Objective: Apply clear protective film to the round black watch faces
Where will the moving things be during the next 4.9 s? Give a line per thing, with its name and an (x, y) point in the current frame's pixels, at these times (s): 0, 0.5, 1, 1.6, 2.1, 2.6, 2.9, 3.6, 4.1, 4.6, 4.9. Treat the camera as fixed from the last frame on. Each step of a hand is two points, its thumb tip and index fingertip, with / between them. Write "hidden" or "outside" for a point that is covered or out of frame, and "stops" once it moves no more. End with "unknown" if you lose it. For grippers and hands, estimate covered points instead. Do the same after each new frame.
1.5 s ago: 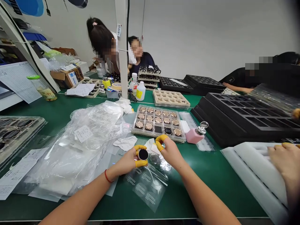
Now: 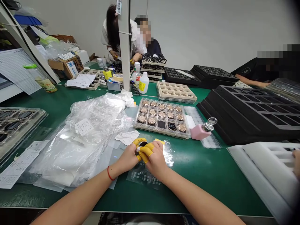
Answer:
small white wipe: (139, 149) (153, 137) (149, 138) stops
white and yellow scraper card: (160, 143) hidden hidden hidden hidden hidden hidden (162, 141) (157, 143) (148, 145) (149, 141)
left hand: (146, 154)/(146, 141) (147, 150)/(143, 138) (144, 147)/(142, 136) (150, 157)/(150, 143) (150, 157)/(150, 144) (150, 157)/(150, 144) (150, 157)/(150, 144) (150, 156)/(149, 143) (149, 156)/(149, 143) (150, 156)/(149, 144) (148, 151)/(146, 139)
right hand: (143, 149)/(140, 149) (154, 140)/(153, 140) (157, 142)/(154, 143) (150, 146)/(150, 147) (150, 146)/(149, 148) (150, 146)/(150, 149) (151, 146)/(150, 148) (163, 145)/(162, 145) (150, 150)/(146, 148) (154, 146)/(148, 144) (159, 142)/(155, 139)

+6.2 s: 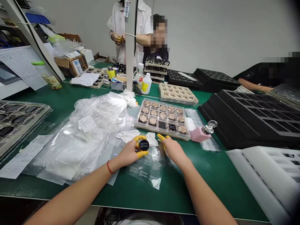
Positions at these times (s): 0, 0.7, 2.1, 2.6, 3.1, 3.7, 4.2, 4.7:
round black watch face: (144, 145) (145, 146) (143, 144) (143, 144) (144, 147) (146, 146) (163, 120) (163, 122)
white and yellow scraper card: (163, 141) (160, 141) (153, 142) (144, 147) (152, 144) (160, 141) (162, 141) (162, 141)
left hand: (148, 152)/(147, 140) (149, 153)/(148, 141) (148, 152)/(148, 140) (147, 151)/(148, 140) (148, 153)/(150, 142) (150, 155)/(150, 142) (146, 147)/(146, 138) (148, 147)/(147, 139)
right hand: (165, 145)/(163, 143) (159, 143)/(161, 141) (155, 142)/(152, 142) (149, 153)/(143, 149) (151, 145)/(147, 143) (161, 138)/(159, 136) (165, 119)/(163, 118) (152, 122)/(154, 120)

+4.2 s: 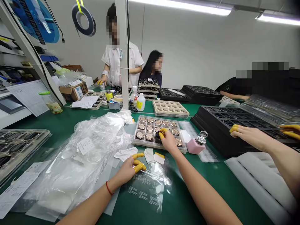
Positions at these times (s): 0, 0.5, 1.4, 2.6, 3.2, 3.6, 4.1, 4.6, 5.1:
round black watch face: (149, 137) (150, 137) (143, 172) (142, 166) (144, 166) (141, 163) (145, 168) stops
small white wipe: (149, 155) (149, 155) (149, 155) (140, 170) (152, 155) (145, 153) stops
left hand: (144, 165)/(144, 155) (146, 164)/(145, 157) (151, 179)/(152, 163) (147, 174)/(147, 161) (148, 172)/(146, 159) (145, 168)/(145, 156) (149, 176)/(149, 161) stops
right hand: (160, 135)/(159, 133) (149, 138)/(150, 137) (151, 170)/(148, 171) (144, 169)/(140, 171) (151, 157)/(149, 153) (150, 164)/(147, 164) (151, 163)/(151, 165) (150, 164)/(148, 165) (150, 165)/(149, 166)

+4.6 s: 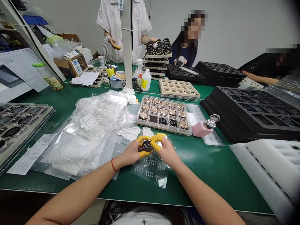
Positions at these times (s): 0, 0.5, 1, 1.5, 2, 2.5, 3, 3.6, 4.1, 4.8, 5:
round black watch face: (147, 146) (147, 146) (147, 146) (147, 146) (147, 145) (145, 145) (147, 145) (143, 140) (144, 141) (152, 117) (152, 118)
white and yellow scraper card: (162, 136) (162, 136) (162, 136) (162, 136) (161, 136) (146, 142) (153, 140) (143, 148) (160, 142) (163, 142) (163, 142)
left hand: (151, 153)/(151, 140) (151, 153)/(151, 140) (151, 153)/(151, 141) (152, 153)/(152, 141) (151, 152)/(150, 139) (151, 152)/(150, 140) (152, 153)/(151, 141) (148, 148)/(146, 136) (148, 148)/(147, 137) stops
right hand: (152, 143)/(151, 143) (152, 143)/(151, 144) (152, 143)/(151, 144) (152, 143)/(151, 145) (161, 138)/(162, 135) (151, 145)/(148, 144) (155, 142)/(150, 141) (150, 148)/(143, 148) (163, 135)/(160, 133) (152, 113)/(150, 113) (143, 115)/(146, 115)

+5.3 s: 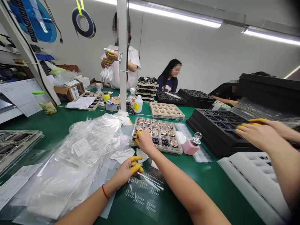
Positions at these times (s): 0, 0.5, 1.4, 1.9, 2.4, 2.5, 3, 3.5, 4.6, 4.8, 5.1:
round black watch face: (138, 136) (142, 167) (140, 170) (143, 169) (139, 168) (140, 165) (140, 166) (142, 174) (143, 171) (143, 173) (143, 180)
small white wipe: (142, 155) (142, 155) (142, 155) (141, 154) (136, 165) (137, 164) (139, 160) (141, 156) stops
white and yellow scraper card: (154, 164) (154, 164) (154, 164) (154, 164) (154, 164) (154, 165) (152, 167) (150, 171) (151, 168) (151, 168) (157, 162)
left hand: (142, 163)/(142, 158) (148, 174)/(147, 158) (148, 176)/(146, 161) (148, 178)/(147, 164) (145, 173)/(144, 162) (144, 171)/(142, 159) (145, 172)/(143, 160) (146, 181)/(148, 170) (148, 179)/(147, 167) (147, 181)/(147, 171) (147, 187)/(147, 180)
right hand: (137, 139)/(138, 138) (146, 166)/(142, 163) (148, 170)/(144, 169) (144, 157)/(143, 154) (141, 164)/(137, 165) (142, 163)/(139, 164) (144, 161)/(142, 161) (143, 169)/(138, 169) (143, 161)/(141, 159) (144, 167)/(140, 168) (144, 172)/(141, 178)

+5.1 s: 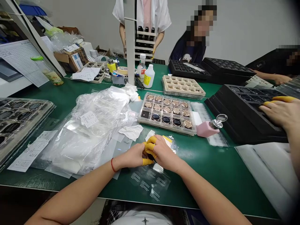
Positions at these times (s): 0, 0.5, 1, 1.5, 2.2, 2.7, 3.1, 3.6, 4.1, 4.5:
round black watch face: (150, 156) (151, 152) (146, 143) (145, 141) stops
left hand: (154, 162)/(154, 156) (154, 161)/(156, 150) (146, 150)/(148, 137) (143, 149)/(147, 137) (143, 148)/(146, 136) (148, 146)/(147, 135) (143, 149)/(147, 136) (143, 148)/(146, 135) (147, 145)/(146, 133) (143, 148)/(147, 136)
right hand: (151, 149)/(147, 153) (153, 137)/(152, 136) (146, 147)/(146, 144) (146, 146)/(144, 148) (146, 144)/(143, 146) (153, 140)/(154, 142) (145, 144)/(143, 145) (147, 146)/(146, 149) (156, 136)/(156, 139) (144, 145)/(144, 144)

